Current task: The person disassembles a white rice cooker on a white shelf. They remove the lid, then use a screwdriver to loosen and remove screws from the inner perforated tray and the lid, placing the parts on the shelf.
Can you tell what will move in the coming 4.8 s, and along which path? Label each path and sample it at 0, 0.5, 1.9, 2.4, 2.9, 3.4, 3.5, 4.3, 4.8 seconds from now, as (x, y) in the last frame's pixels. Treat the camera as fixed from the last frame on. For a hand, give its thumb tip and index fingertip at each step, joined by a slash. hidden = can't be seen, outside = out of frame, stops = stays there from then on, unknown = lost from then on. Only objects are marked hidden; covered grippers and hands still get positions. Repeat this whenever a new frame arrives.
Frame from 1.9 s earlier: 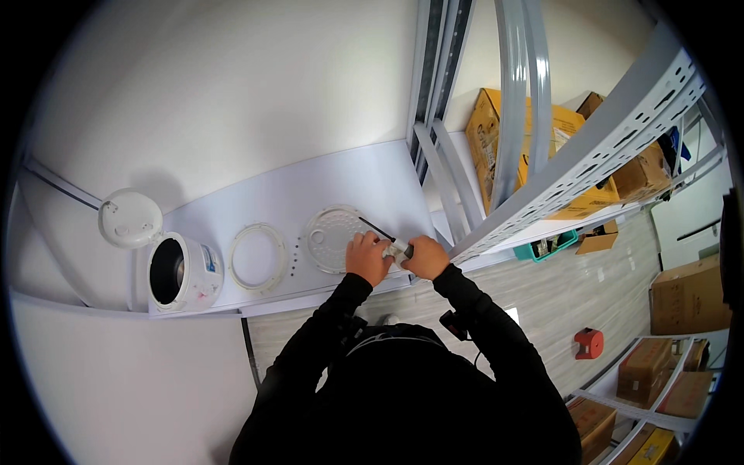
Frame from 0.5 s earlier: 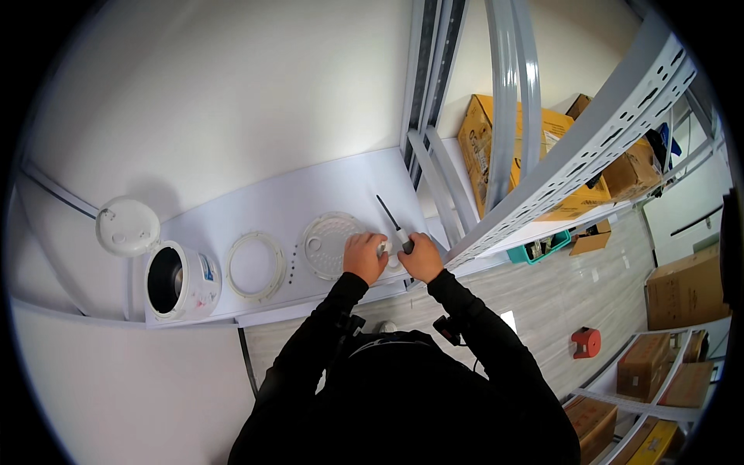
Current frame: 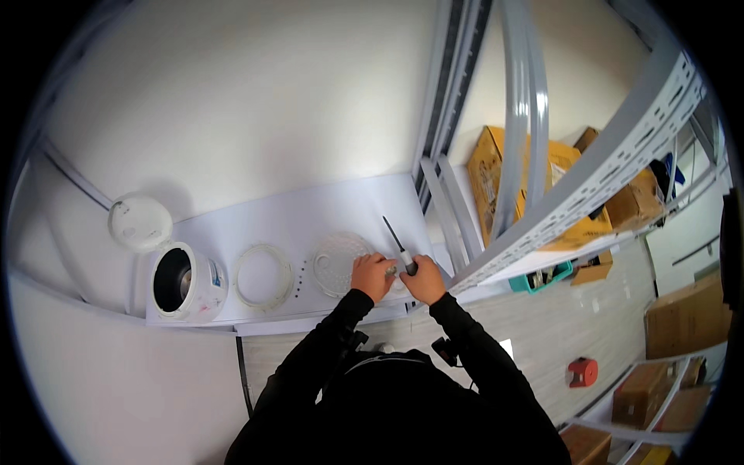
grey and white screwdriver: (403, 252) (373, 246) (170, 282) (172, 261) (179, 263) stops
white hinged rice cooker lid: (141, 223) (141, 223) (141, 223) (141, 223) (147, 220) (153, 218) stops
small white plastic valve part: (392, 271) hidden (368, 281) stops
left hand: (390, 277)/(395, 263) (360, 268)/(357, 255) (176, 290)/(170, 273) (175, 267)/(178, 248) (182, 268)/(189, 260) (185, 267)/(191, 257) stops
right hand: (401, 273)/(411, 262) (381, 276)/(382, 249) (176, 306)/(173, 283) (172, 285)/(172, 266) (178, 285)/(181, 270) (185, 283)/(189, 269) (185, 282)/(190, 269) (180, 290)/(186, 271) (179, 287)/(189, 276)

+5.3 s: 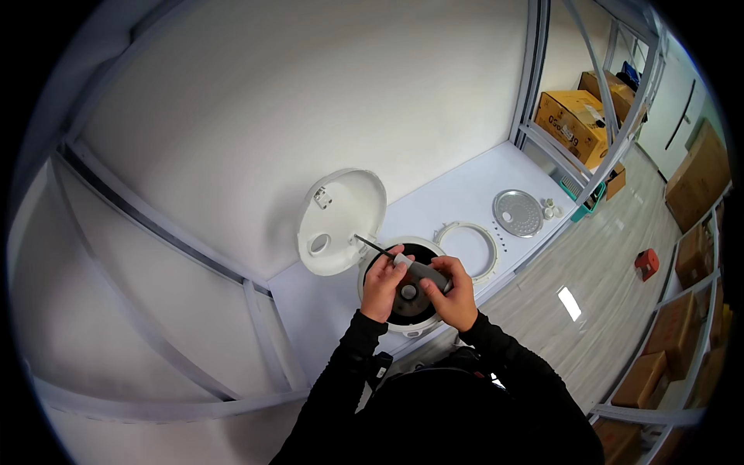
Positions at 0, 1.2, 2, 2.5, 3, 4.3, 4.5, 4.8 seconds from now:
grey and white screwdriver: (400, 259) (402, 262) (420, 271) (424, 260) (403, 259) (398, 260) stops
left hand: (403, 264)/(402, 247) (408, 268)/(406, 251) (359, 255)/(375, 245) (370, 257)/(380, 256) (388, 255)/(400, 259) (391, 256)/(406, 258) (398, 257)/(410, 258) (402, 255)/(406, 264)
right hand: (421, 286)/(431, 262) (426, 285)/(433, 263) (445, 280)/(447, 270) (452, 270)/(455, 261) (426, 273)/(432, 261) (422, 283)/(426, 263) (420, 277)/(425, 256) (421, 277)/(424, 265)

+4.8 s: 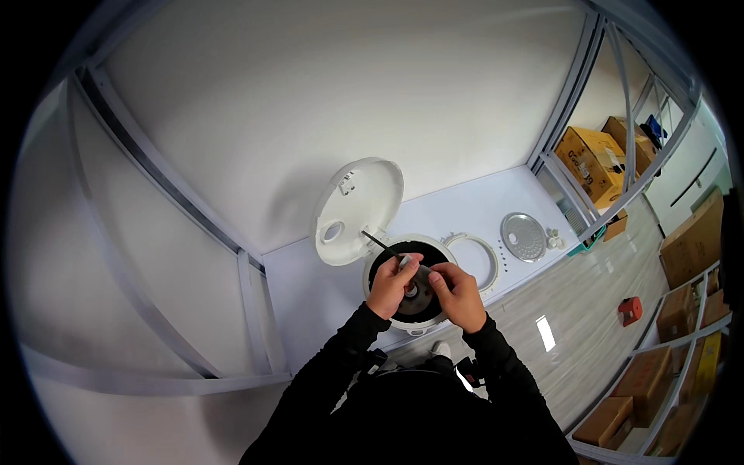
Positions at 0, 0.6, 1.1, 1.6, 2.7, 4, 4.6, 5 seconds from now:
left hand: (413, 256)/(415, 265) (411, 255)/(409, 268) (409, 253)/(406, 269) (408, 254)/(406, 266) (410, 256)/(406, 272) (405, 250)/(409, 260) (412, 254)/(415, 261) (384, 246)/(402, 249)
right hand: (428, 281)/(432, 270) (433, 277)/(441, 253) (430, 281)/(436, 259) (433, 277)/(437, 263) (431, 282)/(440, 261) (432, 285)/(440, 264) (434, 279)/(439, 269) (440, 280)/(445, 269)

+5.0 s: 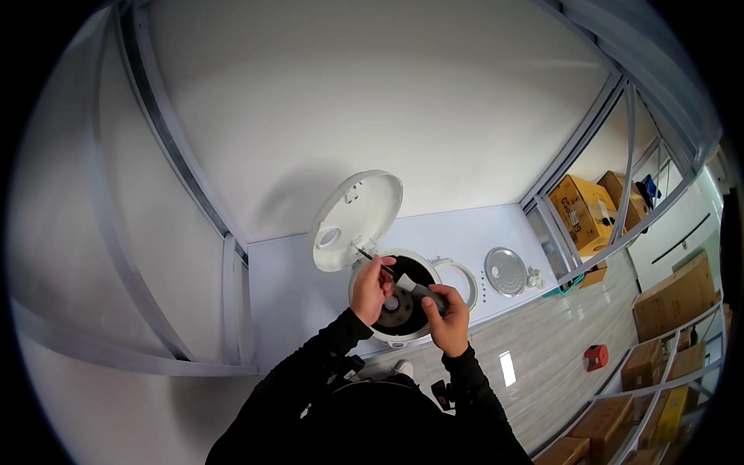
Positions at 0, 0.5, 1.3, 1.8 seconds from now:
grey and white screwdriver: (402, 280) (426, 293) (443, 277) (419, 272)
left hand: (375, 257)/(391, 263) (369, 257)/(379, 265) (377, 268)/(384, 274) (403, 265)/(410, 273)
right hand: (424, 299)/(431, 289) (450, 307)/(455, 298) (467, 293)/(472, 283) (445, 305)/(452, 279)

